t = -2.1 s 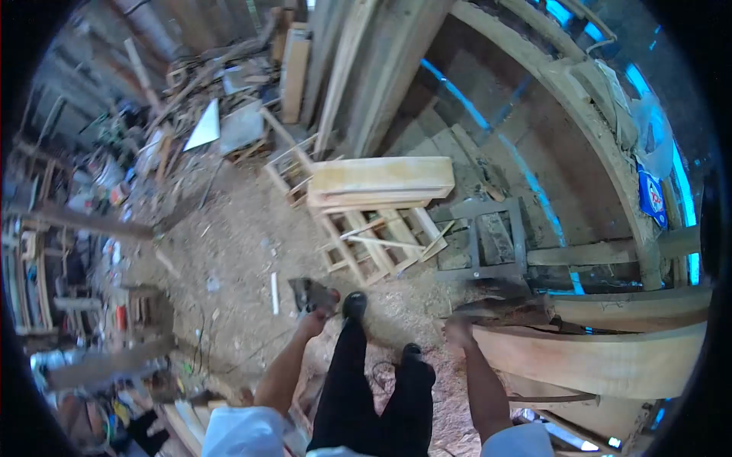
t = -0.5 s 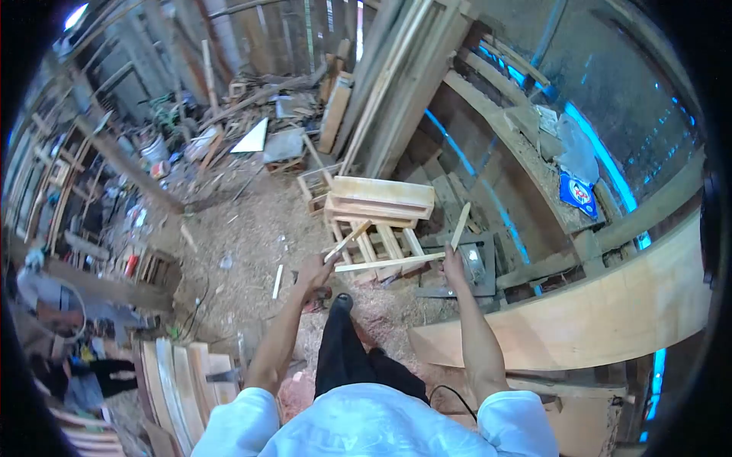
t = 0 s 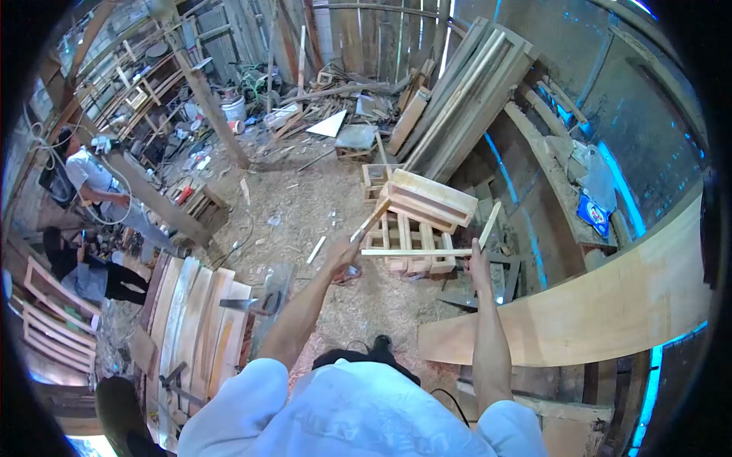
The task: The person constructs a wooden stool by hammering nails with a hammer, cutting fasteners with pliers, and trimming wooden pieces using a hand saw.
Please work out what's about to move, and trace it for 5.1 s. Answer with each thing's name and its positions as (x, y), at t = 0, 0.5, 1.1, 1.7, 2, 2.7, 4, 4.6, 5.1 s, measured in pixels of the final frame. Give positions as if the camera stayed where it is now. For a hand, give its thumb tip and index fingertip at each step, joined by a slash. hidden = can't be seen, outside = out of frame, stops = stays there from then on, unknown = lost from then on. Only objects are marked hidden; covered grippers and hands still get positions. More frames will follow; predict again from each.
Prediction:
U-shaped light wooden frame: (417, 252) (370, 290) (314, 260) (257, 271) (223, 287) (203, 313) stops
left hand: (365, 231)/(356, 250) (315, 273)/(317, 290) (257, 257)/(267, 273) (203, 292)/(219, 295) (226, 293)/(233, 299) (210, 312)/(211, 312) (282, 380)/(279, 382) (322, 426)/(322, 426) (318, 423)/(322, 422)
right hand: (475, 239)/(470, 252) (433, 270)/(431, 276) (352, 230)/(357, 235) (286, 237)/(290, 243) (253, 281)/(252, 287) (220, 311)/(229, 295) (373, 320)/(375, 315) (376, 331)/(379, 318) (348, 337)/(357, 323)

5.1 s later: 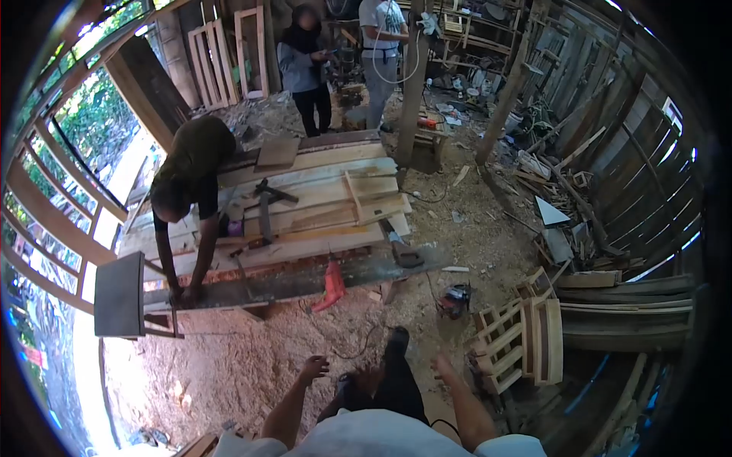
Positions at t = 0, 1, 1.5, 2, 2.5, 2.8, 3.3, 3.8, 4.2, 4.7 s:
hand saw: (398, 243) (393, 243) (398, 253) (343, 263) (283, 304) (289, 281) (283, 252) (282, 249) stops
claw hammer with light wooden handle: (241, 270) (241, 270) (241, 270) (241, 270) (241, 270) (241, 270) (241, 270) (244, 273) (257, 279) (296, 269)
left hand: (324, 355)/(324, 357) (399, 247)/(389, 249) (402, 256)/(399, 261) (334, 256)/(331, 255) (280, 310)/(296, 311) (288, 288)/(294, 290) (273, 264)/(269, 255) (248, 251)/(243, 241) (246, 264)/(246, 267) (284, 265)/(279, 266)
right hand: (434, 347)/(443, 346) (414, 255)/(421, 247) (411, 268)/(412, 262) (374, 267)/(378, 269) (305, 327)/(302, 320) (302, 314)/(305, 301) (286, 277)/(296, 272) (288, 267)/(292, 258) (253, 268)/(257, 267) (291, 281)/(298, 282)

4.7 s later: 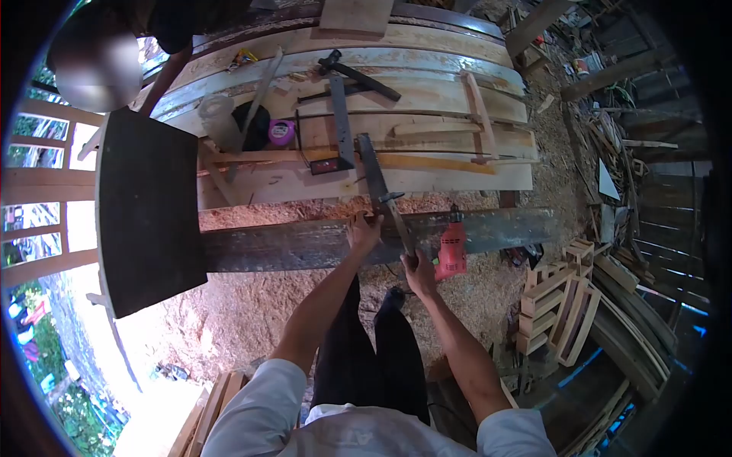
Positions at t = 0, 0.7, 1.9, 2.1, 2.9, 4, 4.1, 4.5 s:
hand saw: (374, 183) (372, 190) (330, 331) hidden hidden hidden hidden hidden
claw hammer with light wooden handle: (399, 223) (401, 202) (332, 377) (279, 385) (172, 401) (92, 308) (91, 293) (107, 269)
left hand: (383, 217)/(368, 213) (352, 221)/(350, 209) (287, 384)/(295, 374) (242, 396)/(251, 386) (156, 408)/(159, 402) (93, 314)/(94, 308) (92, 297)/(93, 292) (102, 271)/(99, 261)
right hand: (402, 256)/(410, 255) (401, 229)/(406, 227) (335, 392)/(336, 381) (285, 402)/(281, 392) (183, 418)/(182, 405) (96, 323)/(95, 315) (94, 305)/(92, 297) (106, 271)/(104, 263)

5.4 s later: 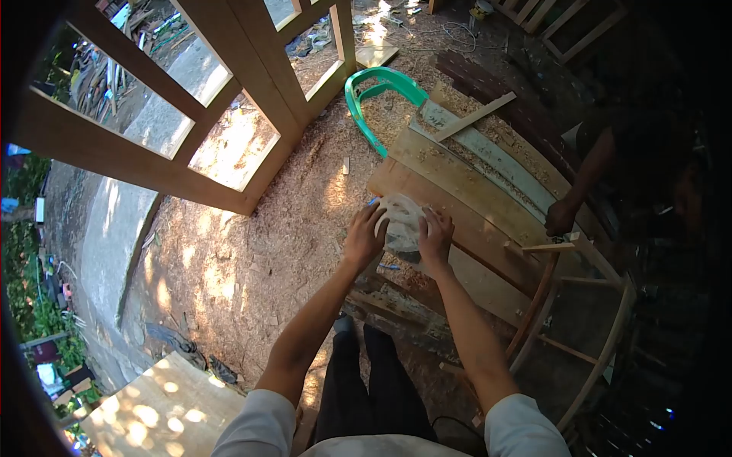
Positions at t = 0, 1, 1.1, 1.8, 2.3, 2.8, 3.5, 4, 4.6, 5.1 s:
wooden stool with dark top: (566, 331) (566, 331) (566, 331) (566, 331) (566, 331) (566, 331) (566, 331) (566, 331) (566, 331) (519, 383)
left hand: (387, 223)/(384, 210) (394, 227)/(393, 224) (395, 227)/(393, 224) (377, 235)/(376, 232) (342, 385)/(344, 383) outside outside outside (569, 434)/(569, 432) (540, 444)/(533, 451)
right hand: (423, 223)/(426, 211) (407, 238)/(405, 226) (406, 237)/(404, 227) (380, 247)/(382, 240) (350, 402)/(356, 395) outside outside outside (575, 431)/(571, 429) (585, 402)/(580, 404)

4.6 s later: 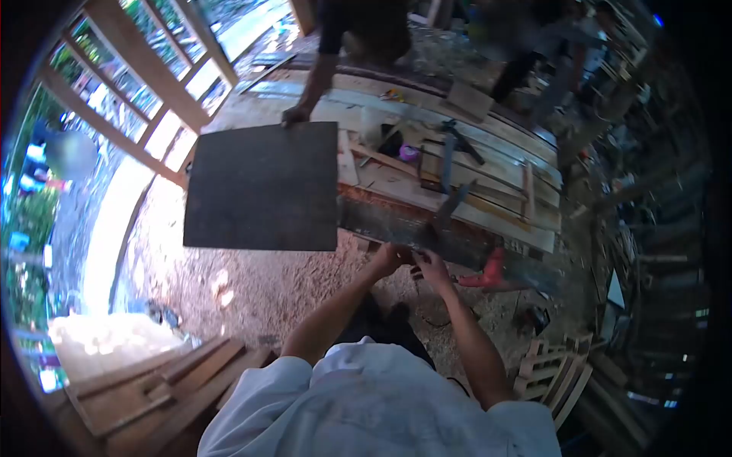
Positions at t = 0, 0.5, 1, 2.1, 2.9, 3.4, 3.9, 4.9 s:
wooden stool with dark top: (263, 189) (281, 188) (279, 186) (280, 179) (292, 187) stops
left hand: (412, 259)/(410, 257) (298, 232)/(275, 228) (267, 231)/(256, 244) (333, 189)/(327, 180) (415, 194)/(414, 191) (417, 181)/(415, 176) (367, 227)/(356, 218) (372, 224)/(367, 217)
right hand: (419, 251)/(414, 253) (389, 192)/(391, 201) (359, 154)/(363, 158) (386, 176)/(380, 178) (424, 196)/(422, 194) (421, 181)/(420, 181) (389, 213)/(387, 212) (381, 213)/(379, 211)

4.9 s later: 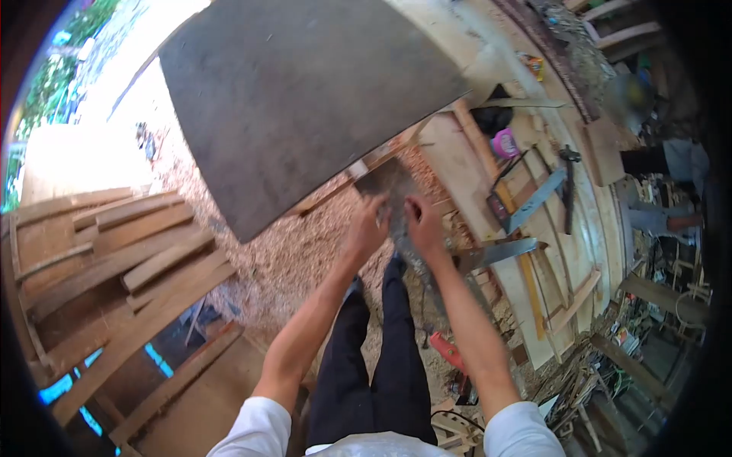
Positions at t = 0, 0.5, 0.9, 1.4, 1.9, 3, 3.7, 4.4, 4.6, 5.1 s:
claw hammer with light wooden handle: hidden hidden hidden hidden hidden hidden (193, 7) outside outside (93, 68)
left hand: (385, 210)/(386, 195) (492, 196)/(487, 191) (484, 181)/(482, 181) (479, 198)/(477, 196) (476, 203)/(476, 199) (139, 235)/(145, 231) (158, 27)/(161, 29) outside outside (130, 39)/(143, 35)
right hand: (409, 205)/(409, 199) (507, 193)/(504, 191) (516, 226)/(516, 224) (533, 253)/(544, 243) (525, 209)/(532, 197) (166, 200)/(173, 197) (196, 11)/(204, 10) (220, 9)/(230, 5) outside (106, 82)/(111, 92)

